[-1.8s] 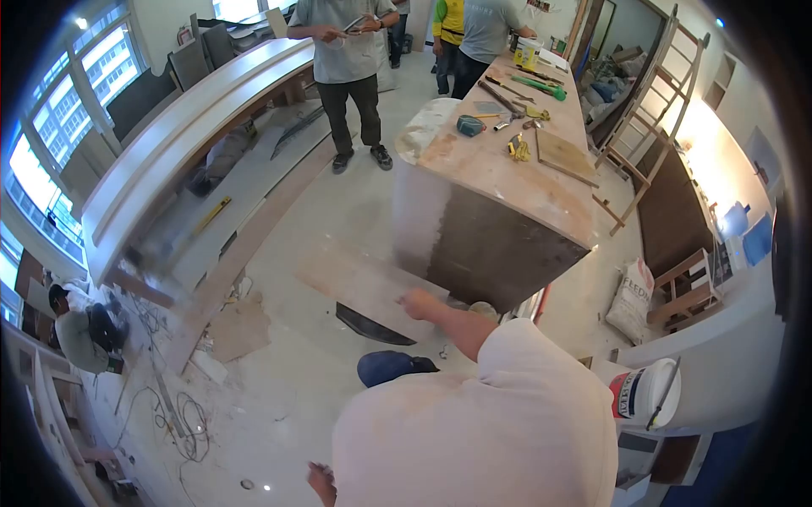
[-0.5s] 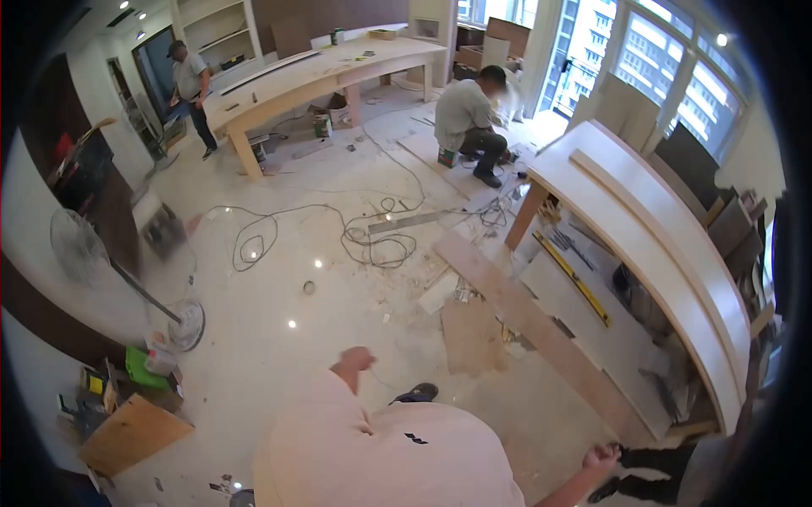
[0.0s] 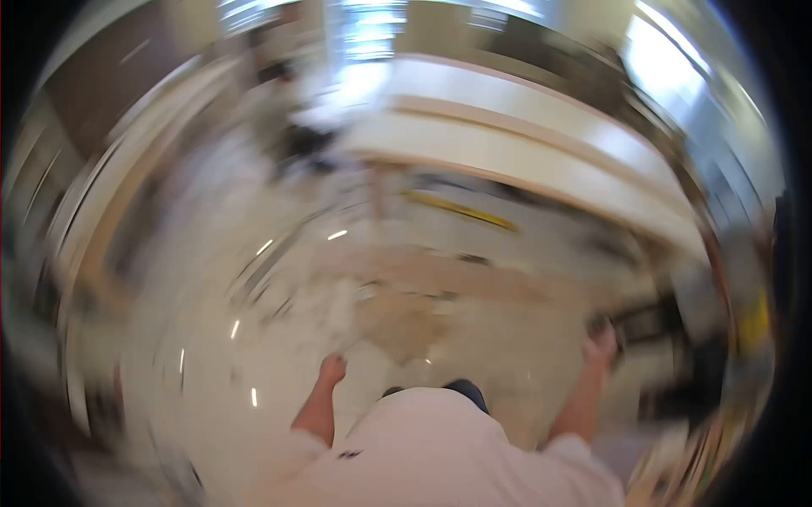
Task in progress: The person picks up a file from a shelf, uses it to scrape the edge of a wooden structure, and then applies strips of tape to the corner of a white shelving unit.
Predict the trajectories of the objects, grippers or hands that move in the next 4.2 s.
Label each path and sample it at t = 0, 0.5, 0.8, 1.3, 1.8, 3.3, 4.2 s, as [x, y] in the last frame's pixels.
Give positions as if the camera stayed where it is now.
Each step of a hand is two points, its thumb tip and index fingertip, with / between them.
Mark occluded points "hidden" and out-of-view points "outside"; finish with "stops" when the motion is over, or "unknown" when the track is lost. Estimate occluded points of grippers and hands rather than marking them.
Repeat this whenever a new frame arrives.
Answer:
left hand: [344, 363]/[342, 362] [414, 330]/[406, 331] [490, 281]/[482, 281] [582, 296]/[576, 297] [581, 269]/[578, 270] [593, 275]/[588, 274] [585, 269]/[581, 270]
right hand: [590, 329]/[598, 320] [585, 389]/[579, 392] [539, 416]/[536, 419] [557, 401]/[553, 402] [600, 367]/[596, 374] [584, 388]/[578, 395] [596, 381]/[589, 386]

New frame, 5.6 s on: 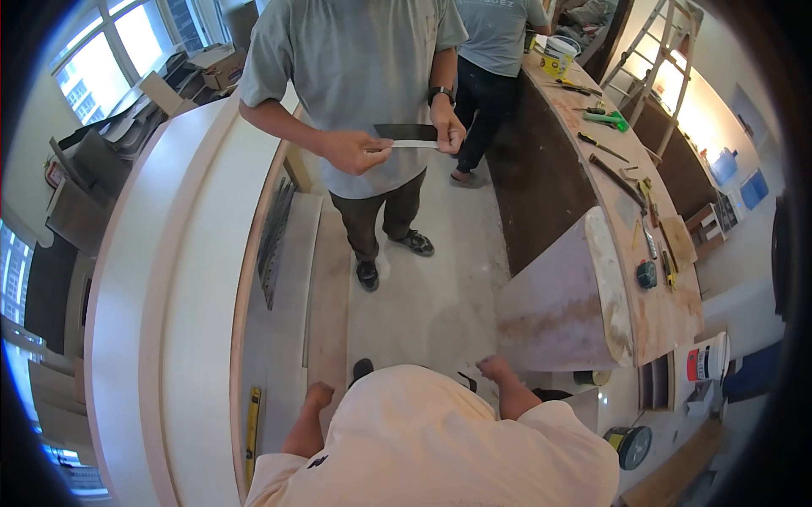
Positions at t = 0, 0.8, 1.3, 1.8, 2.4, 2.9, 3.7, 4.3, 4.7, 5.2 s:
roll of white masking tape: [420, 148] [420, 148] [420, 148] [420, 148] [420, 148] [420, 148] [420, 148] [467, 159] [464, 195] [460, 249]
left hand: [329, 393]/[328, 393] [318, 349]/[318, 350] [317, 350]/[318, 351] [318, 354]/[317, 357] [321, 347]/[318, 349] [326, 333]/[325, 334] [320, 346]/[320, 347] [321, 344]/[321, 346] [333, 320]/[334, 323] [367, 275]/[375, 248]
right hand: [476, 365]/[479, 367] [448, 375]/[453, 377] [454, 387]/[461, 394] [439, 340]/[446, 341] [462, 365]/[461, 362] [451, 351]/[457, 351] [464, 198]/[483, 191] [442, 159]/[459, 149] [445, 187]/[448, 178] [462, 254]/[465, 244]

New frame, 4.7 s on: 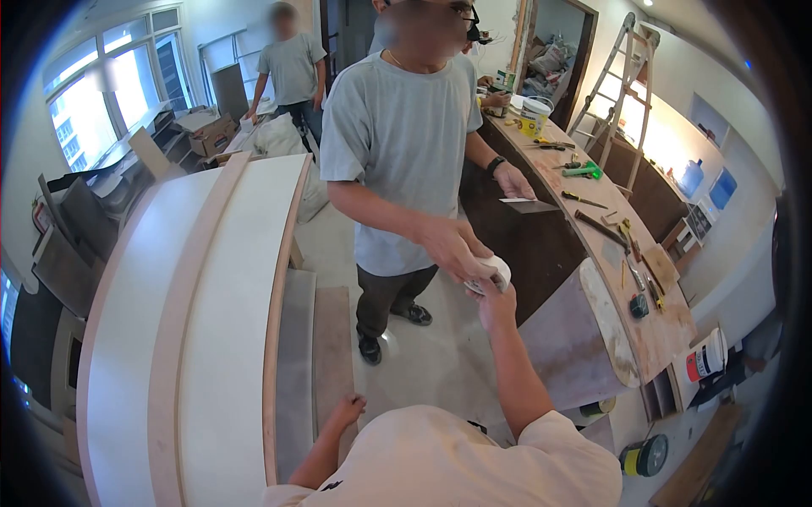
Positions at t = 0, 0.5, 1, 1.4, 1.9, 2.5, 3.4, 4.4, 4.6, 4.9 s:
roll of white masking tape: [490, 275] [502, 326] [471, 417] [570, 504] outside outside hidden hidden hidden hidden
left hand: [364, 400]/[363, 402] [430, 360]/[434, 336] [440, 418]/[446, 406] [534, 504]/[541, 492] outside outside unknown
right hand: [484, 274]/[482, 264] [499, 329]/[500, 320] [626, 405]/[656, 385] [648, 499]/[658, 481] outside outside unknown

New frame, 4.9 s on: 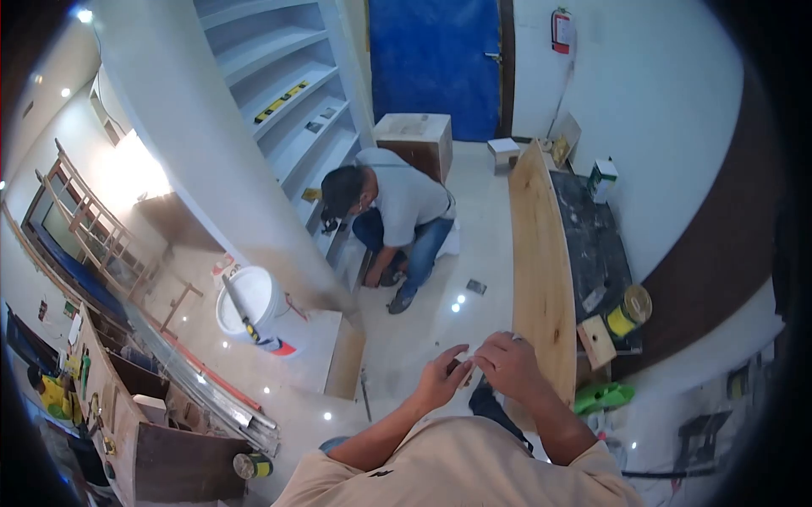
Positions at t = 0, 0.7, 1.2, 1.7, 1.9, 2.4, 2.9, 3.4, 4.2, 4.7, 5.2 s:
roll of white masking tape: [467, 369] [477, 183] [481, 105] [475, 65] [459, 55] [437, 41] [431, 39] [419, 34] [368, 21] [353, 19] [351, 20]
left hand: [469, 363]/[467, 349] [473, 191]/[466, 188] [455, 133]/[451, 135] [415, 82]/[413, 84] [395, 39]/[391, 42] [348, 14]/[343, 16] [341, 12]/[337, 15] [342, 9]/[335, 12] [377, 23]/[367, 22] [364, 21]/[359, 19] [362, 23]/[358, 20]
right hand: [478, 357]/[483, 355] [484, 167]/[487, 166] [488, 103]/[490, 100] [478, 65]/[478, 61] [462, 53]/[463, 50] [440, 39]/[440, 36] [431, 37]/[431, 35] [415, 32]/[414, 30] [362, 11]/[360, 11] [344, 12]/[343, 12] [342, 11]/[342, 12]

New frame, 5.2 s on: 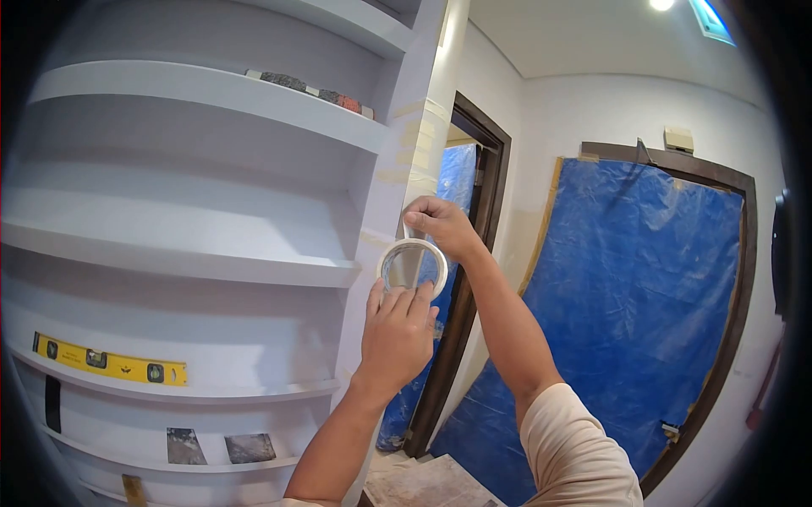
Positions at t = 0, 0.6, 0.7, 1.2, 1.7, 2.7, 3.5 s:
roll of white masking tape: [412, 271] [410, 272] [411, 273] [415, 273] [420, 275] [586, 405] [602, 445]
left hand: [435, 313]/[428, 287] [432, 320]/[423, 287] [433, 319]/[424, 287] [436, 321]/[428, 289] [446, 317]/[437, 289] [372, 297]/[391, 267] outside
right hand: [407, 216]/[407, 220] [402, 218]/[407, 222] [401, 218]/[406, 222] [404, 220]/[406, 222] [407, 223]/[408, 224] [599, 375]/[599, 371] [623, 415]/[618, 412]

